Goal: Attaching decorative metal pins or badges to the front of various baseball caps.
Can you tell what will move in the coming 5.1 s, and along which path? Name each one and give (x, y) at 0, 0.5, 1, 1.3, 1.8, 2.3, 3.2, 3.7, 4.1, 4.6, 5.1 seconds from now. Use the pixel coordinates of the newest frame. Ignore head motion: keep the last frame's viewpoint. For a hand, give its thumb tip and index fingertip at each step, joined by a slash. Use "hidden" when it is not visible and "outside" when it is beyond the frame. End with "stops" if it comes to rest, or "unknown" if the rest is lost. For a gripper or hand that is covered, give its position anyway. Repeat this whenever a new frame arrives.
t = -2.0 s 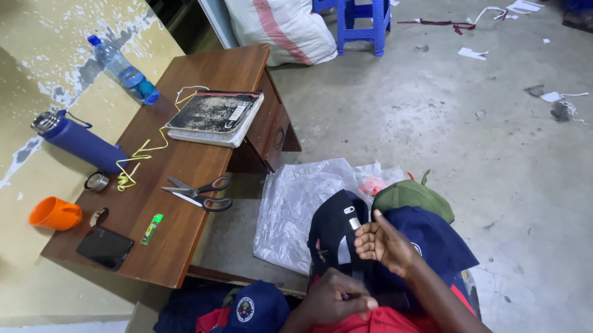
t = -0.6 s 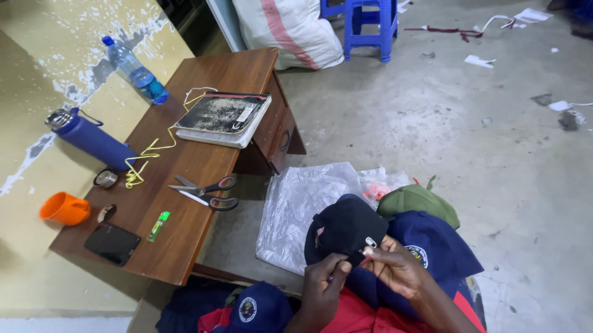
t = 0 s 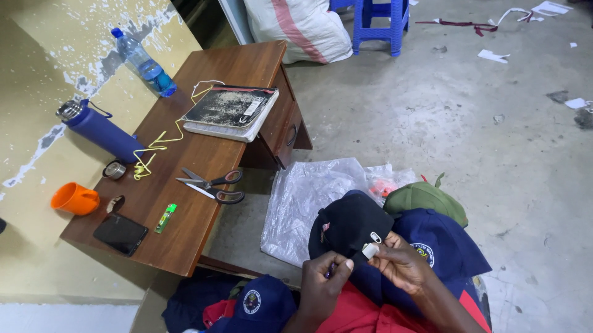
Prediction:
black baseball cap: (350, 228) (350, 232) (349, 231) (348, 228) (350, 228) (348, 225) (346, 227) (345, 229) (353, 240) (353, 241) (351, 244)
purple thread snips: (329, 273) (335, 279) (333, 273) (332, 270) hidden hidden (343, 270) (341, 249) (337, 242) (334, 255) (342, 261)
left hand: (350, 261)/(345, 277) (356, 266)/(355, 276) (358, 266)/(357, 274) (357, 262)/(358, 265) (356, 258)/(357, 267) (351, 260)/(353, 270) (362, 266)/(359, 256) (363, 245)/(360, 250) (356, 236)/(357, 238) (354, 249)/(350, 255) (358, 262)/(354, 236)
right hand: (373, 249)/(368, 233) (367, 253)/(369, 239) (371, 249)/(367, 236) (368, 247)/(365, 238) (363, 255)/(364, 247) (362, 253)/(364, 247) (362, 258)/(363, 253) (360, 261)/(366, 260) (358, 262)/(356, 257) (377, 239)/(354, 243) (363, 257)/(355, 243)

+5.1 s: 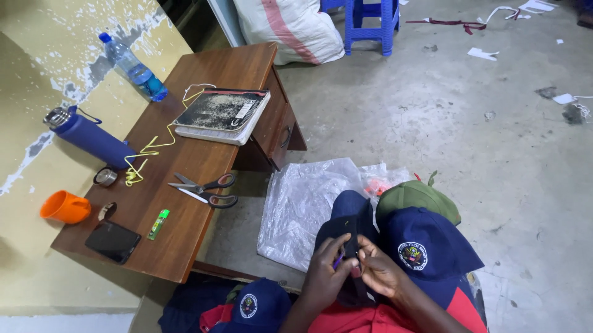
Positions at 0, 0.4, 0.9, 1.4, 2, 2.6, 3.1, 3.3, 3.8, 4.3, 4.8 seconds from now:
black baseball cap: (347, 242) (346, 245) (351, 242) (349, 238) (349, 240) (349, 238) (351, 235) (350, 235) (357, 254) (284, 298) hidden
navy cap with crossed flags: (427, 250) (427, 250) (427, 250) (427, 250) (427, 250) (427, 250) (427, 250) (427, 250) (427, 250) (423, 257) (413, 269)
purple thread snips: (338, 260) (342, 266) (339, 273) (345, 271) (341, 271) (343, 257) (340, 252) (344, 255) hidden hidden hidden
left hand: (354, 260)/(350, 235) (358, 263)/(357, 247) (359, 270)/(360, 256) (360, 263)/(362, 245) (361, 263)/(363, 254) (361, 257)/(353, 262) (356, 250)/(356, 247) (357, 247)/(353, 251) (346, 239)/(354, 227) (263, 268)/(266, 268) (313, 244)/(321, 240)
right hand: (359, 255)/(351, 241) (369, 239)/(352, 245) (369, 250)/(362, 240) (368, 247)/(363, 238) (368, 246)/(364, 234) (367, 245)/(364, 235) (367, 245)/(367, 236) (365, 248)/(362, 233) (361, 255)/(370, 268) (427, 229)/(423, 221) (412, 250)/(420, 238)

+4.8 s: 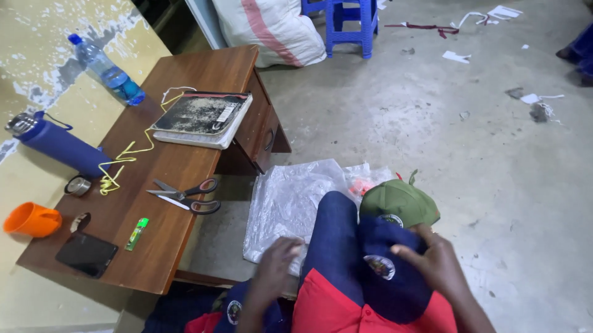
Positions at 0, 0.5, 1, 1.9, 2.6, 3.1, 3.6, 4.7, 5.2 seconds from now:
navy cap with crossed flags: (395, 268) (350, 246) (347, 269) (368, 262) (374, 263) stops
purple thread snips: hidden (324, 252) (299, 245) (323, 248) (356, 273) (356, 274) (358, 269) (364, 267) (366, 266)
left hand: (296, 248)/(305, 244) (331, 252)/(332, 236) (315, 248)/(321, 229) (336, 247)/(336, 231) (357, 278)/(361, 262) (351, 274)/(359, 266) (356, 274)/(356, 261) (356, 272)/(360, 265) (358, 270)/(362, 264)
right hand: (393, 250)/(401, 237) (333, 294)/(345, 282) (359, 258)/(360, 246) (378, 249)/(364, 246) (377, 237)/(365, 239) (374, 238)/(363, 248) (367, 244)/(363, 242) (368, 243)/(369, 244) (370, 241)/(370, 238)

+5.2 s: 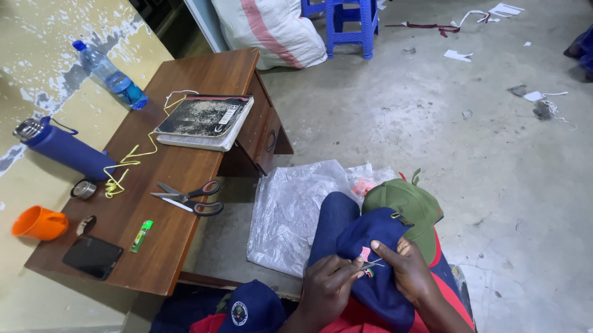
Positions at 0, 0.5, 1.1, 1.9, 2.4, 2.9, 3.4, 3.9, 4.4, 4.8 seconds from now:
navy cap with crossed flags: (376, 263) (370, 259) (372, 260) (362, 258) (326, 269) (292, 293) (348, 281) (344, 275) (344, 279) (353, 280)
purple thread snips: (367, 265) (357, 283) (342, 276) (341, 288) (235, 251) (331, 256) (302, 248) (345, 281) (339, 276) hidden
left hand: (359, 270)/(363, 263) (355, 276)/(369, 260) (354, 272)/(346, 277) (355, 283)/(337, 295) (230, 262)/(232, 260) (364, 266)/(346, 271) (329, 264)/(317, 269) (363, 286)/(344, 280) (360, 274)/(348, 291) (318, 261)/(326, 259)
right hand: (371, 241)/(370, 238) (378, 236)/(369, 235) (383, 234)/(373, 223) (364, 247)/(380, 269) (366, 245)/(361, 256) (337, 314)/(331, 304) (355, 269)/(359, 272) (365, 258)/(364, 269) (362, 260)/(373, 277) (377, 258)/(379, 270)

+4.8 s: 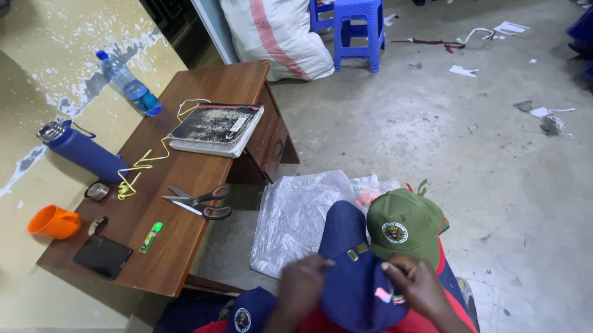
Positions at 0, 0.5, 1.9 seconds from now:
navy cap with crossed flags: (359, 288) (364, 254) (363, 252)
left hand: (325, 267)/(332, 265) (309, 273)/(320, 282) (339, 266)/(353, 245)
right hand: (384, 266)/(386, 279) (375, 258)/(410, 264) (370, 269)/(369, 274)

